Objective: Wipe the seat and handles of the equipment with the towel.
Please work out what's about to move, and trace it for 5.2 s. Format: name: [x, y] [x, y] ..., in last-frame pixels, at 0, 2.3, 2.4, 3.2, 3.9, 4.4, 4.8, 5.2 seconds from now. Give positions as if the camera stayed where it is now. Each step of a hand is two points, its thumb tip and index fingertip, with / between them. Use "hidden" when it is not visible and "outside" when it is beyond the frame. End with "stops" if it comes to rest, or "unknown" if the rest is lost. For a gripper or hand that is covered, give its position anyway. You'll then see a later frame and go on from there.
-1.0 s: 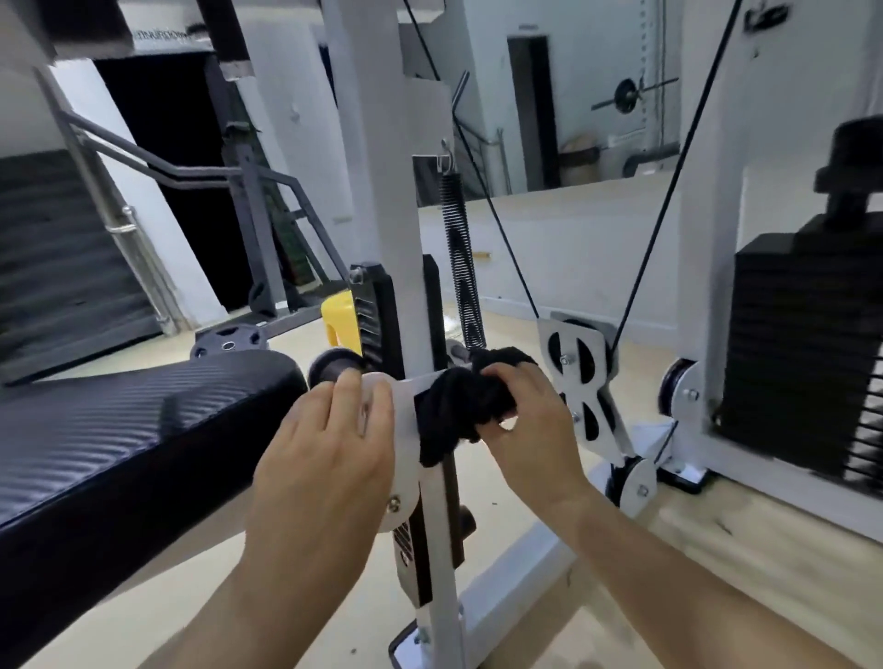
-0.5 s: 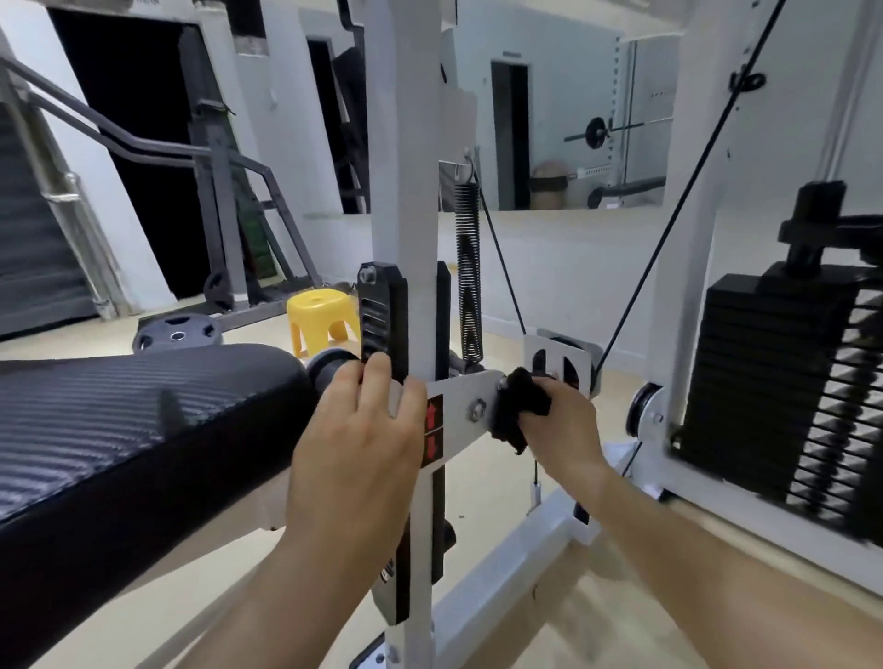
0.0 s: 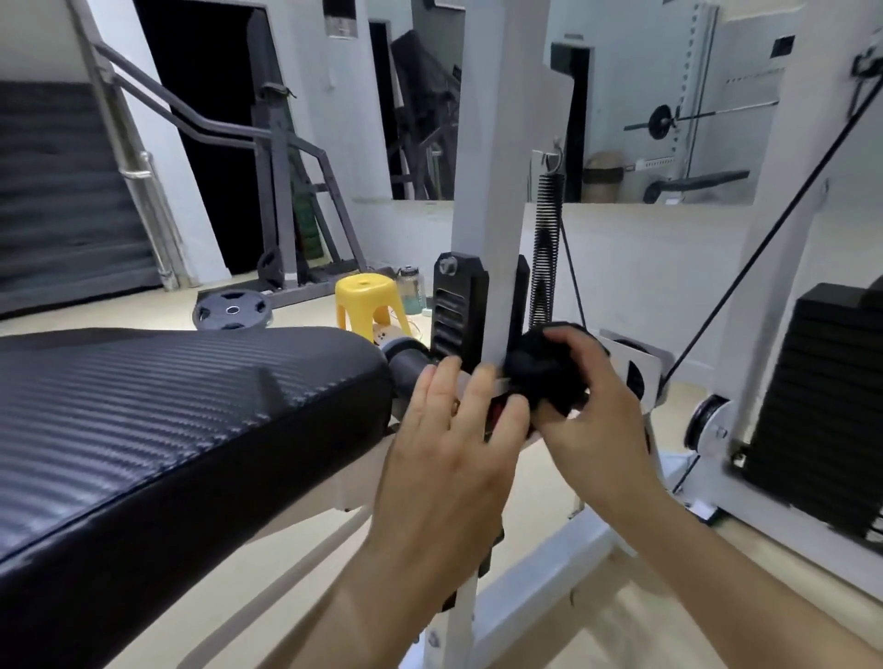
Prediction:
black towel: [546, 370] [533, 422] [537, 407] [580, 410] [543, 174] outside [537, 160] [563, 101]
left hand: [466, 442]/[489, 405] [448, 523]/[480, 475] [467, 519]/[492, 487] [486, 397]/[500, 364] [502, 192]/[523, 156] [485, 3]/outside [522, 128]/[484, 8] [518, 137]/[468, 23]
right hand: [530, 397]/[534, 329] [518, 435]/[528, 392] [528, 411]/[536, 380] [583, 400]/[585, 372] [498, 213]/[492, 162] outside [523, 185]/[534, 102] [560, 130]/[558, 53]

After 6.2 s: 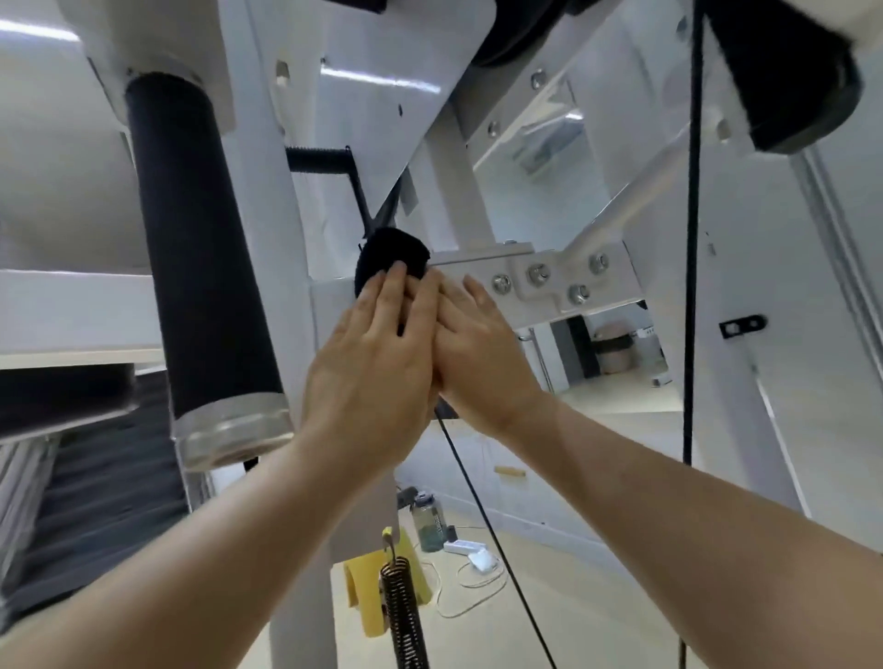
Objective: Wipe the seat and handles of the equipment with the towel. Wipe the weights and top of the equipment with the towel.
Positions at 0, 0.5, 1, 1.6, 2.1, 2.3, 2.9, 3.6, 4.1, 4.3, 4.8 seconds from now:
black towel: [392, 265] [385, 241] [476, 263] [497, 334] [515, 322] [544, 309] [571, 239] [450, 267] [324, 377] [325, 333] [281, 620]
left hand: [428, 357]/[424, 271] [416, 347]/[427, 251] [426, 316]/[426, 265] [475, 318]/[472, 266] [497, 343]/[498, 297] [510, 338]/[526, 302] [563, 235]/[558, 243] [421, 322]/[423, 287] [253, 464]/[231, 451] [219, 371]/[215, 341] [265, 460]/[278, 405]
right hand: [420, 335]/[411, 287] [413, 323]/[399, 273] [489, 295]/[484, 237] [511, 378]/[499, 326] [518, 309]/[536, 284] [548, 310]/[550, 292] [558, 274]/[568, 241] [456, 316]/[448, 256] [283, 464]/[236, 403] [284, 398]/[277, 295] [294, 662]/[278, 564]

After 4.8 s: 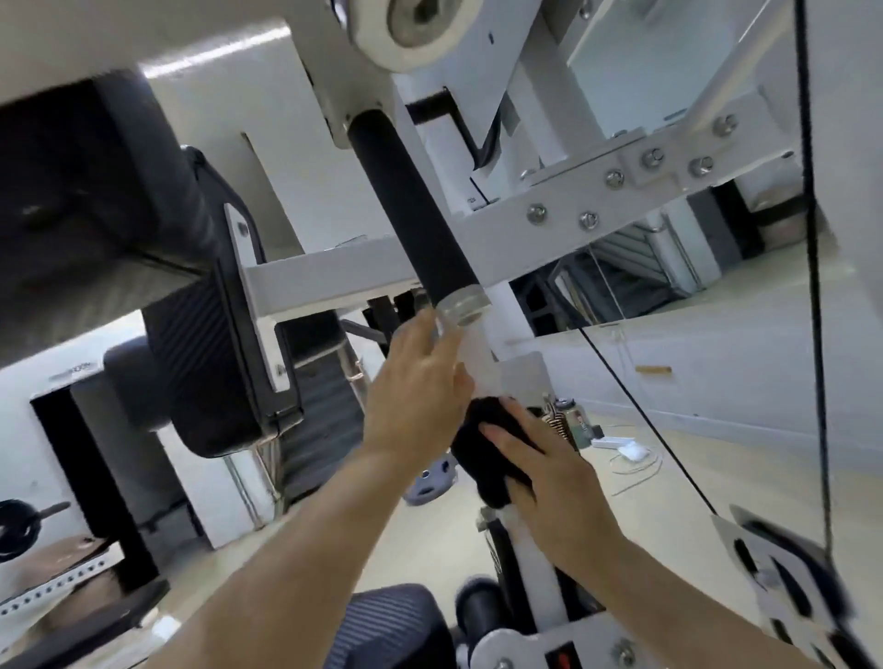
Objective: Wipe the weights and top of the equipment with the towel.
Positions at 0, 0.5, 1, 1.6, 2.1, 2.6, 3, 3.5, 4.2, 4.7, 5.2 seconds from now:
black towel: [488, 448] [514, 375] [529, 466] [558, 603] [668, 600] outside [737, 625] outside outside outside outside
left hand: [458, 351]/[455, 317] [495, 384]/[502, 353] [500, 461]/[499, 422] [523, 595]/[523, 545] [622, 607]/[613, 555] outside/[684, 648] [758, 643]/[720, 590] outside outside [836, 647]/[788, 568] [841, 586]/[825, 540]
right hand: [501, 473]/[479, 416] [519, 394]/[506, 348] [549, 477]/[523, 431] [555, 597]/[543, 568] [651, 618]/[631, 575] outside [769, 617]/[771, 610] [834, 590]/[845, 610] [845, 644]/[802, 568] outside outside/[863, 571]

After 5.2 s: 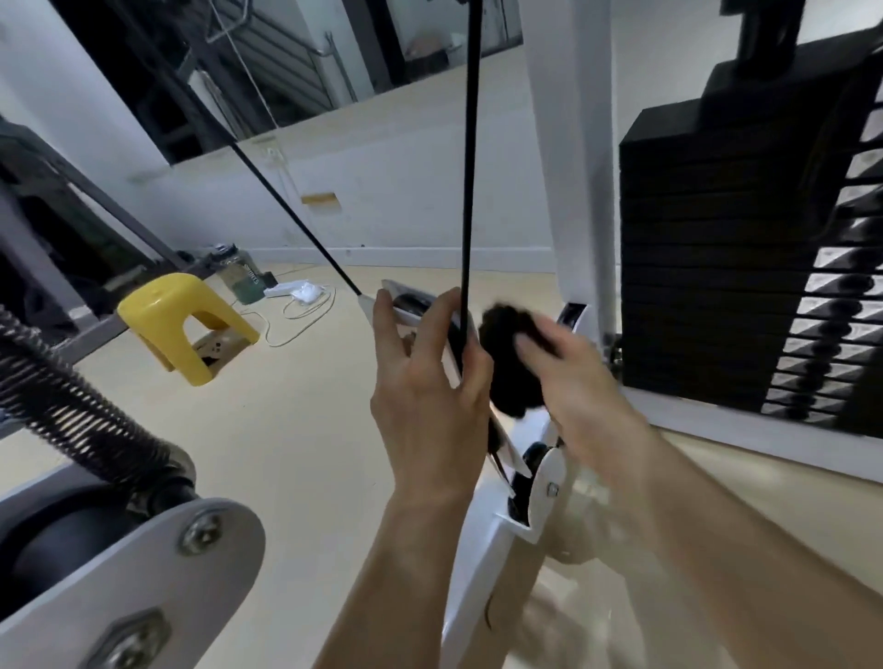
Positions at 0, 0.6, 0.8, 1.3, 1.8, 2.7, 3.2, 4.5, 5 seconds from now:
black towel: [510, 359] [512, 369] [509, 466] [566, 511] [671, 459] [587, 299] [574, 153] [580, 100] outside
left hand: [471, 345]/[458, 296] [472, 364]/[415, 300] [463, 365]/[439, 320] [461, 403]/[452, 327] [671, 456]/[634, 399] [581, 304]/[567, 297] [580, 159]/[577, 149] [594, 82]/[585, 82] outside
right hand: [508, 341]/[488, 323] [524, 372]/[507, 330] [523, 454]/[486, 432] [573, 485]/[550, 502] [650, 395]/[671, 411] [596, 343]/[588, 299] [575, 270]/[573, 191] [594, 113]/[639, 24] [581, 104]/[628, 21]

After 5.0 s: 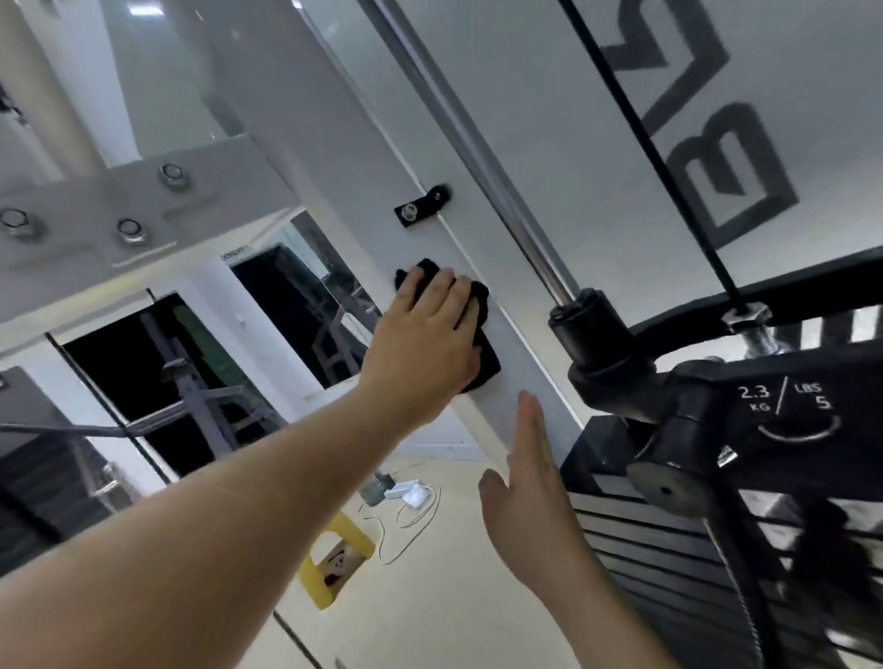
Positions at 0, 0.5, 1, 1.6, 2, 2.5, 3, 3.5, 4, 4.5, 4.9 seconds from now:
black towel: [455, 317] [456, 304] [559, 532] [636, 628] outside outside outside outside outside outside hidden
left hand: [471, 341]/[465, 293] [455, 328]/[461, 294] [569, 578]/[581, 551] outside/[662, 657] outside outside outside outside outside outside unknown
right hand: [490, 467]/[520, 386] [498, 514]/[509, 429] [569, 637]/[547, 607] outside/[647, 667] outside outside outside outside outside unknown

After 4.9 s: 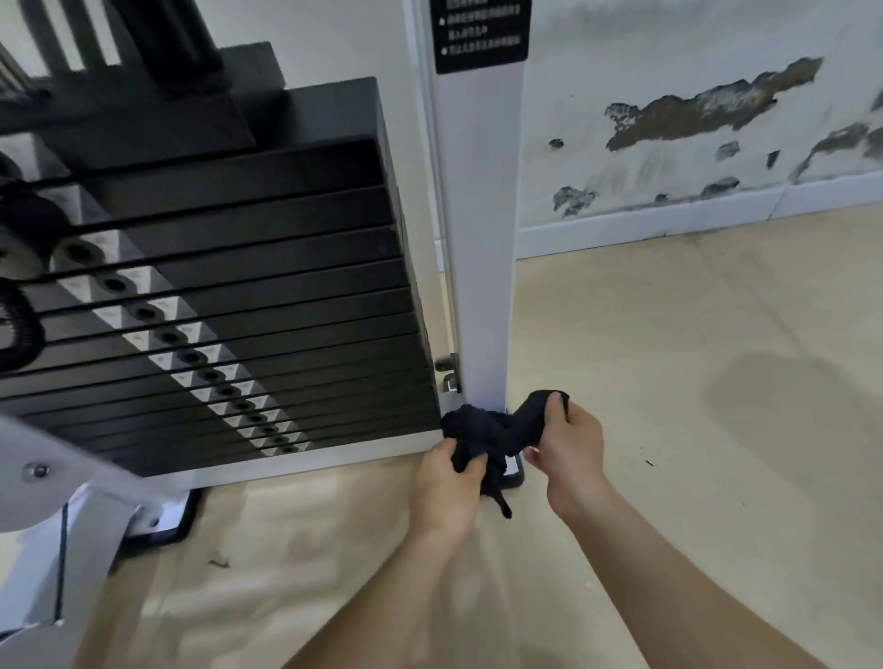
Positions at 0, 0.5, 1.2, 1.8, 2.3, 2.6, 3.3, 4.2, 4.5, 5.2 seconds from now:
black towel: [494, 433] [487, 436] [499, 398] [495, 202] outside outside outside hidden hidden hidden
left hand: [477, 453]/[482, 456] [472, 433]/[481, 429] [487, 417]/[478, 381] [454, 205]/[454, 138] outside outside/[374, 36] outside unknown
right hand: [554, 396]/[528, 404] [475, 418]/[482, 374] [468, 379]/[471, 326] [452, 241]/[489, 177] outside outside unknown

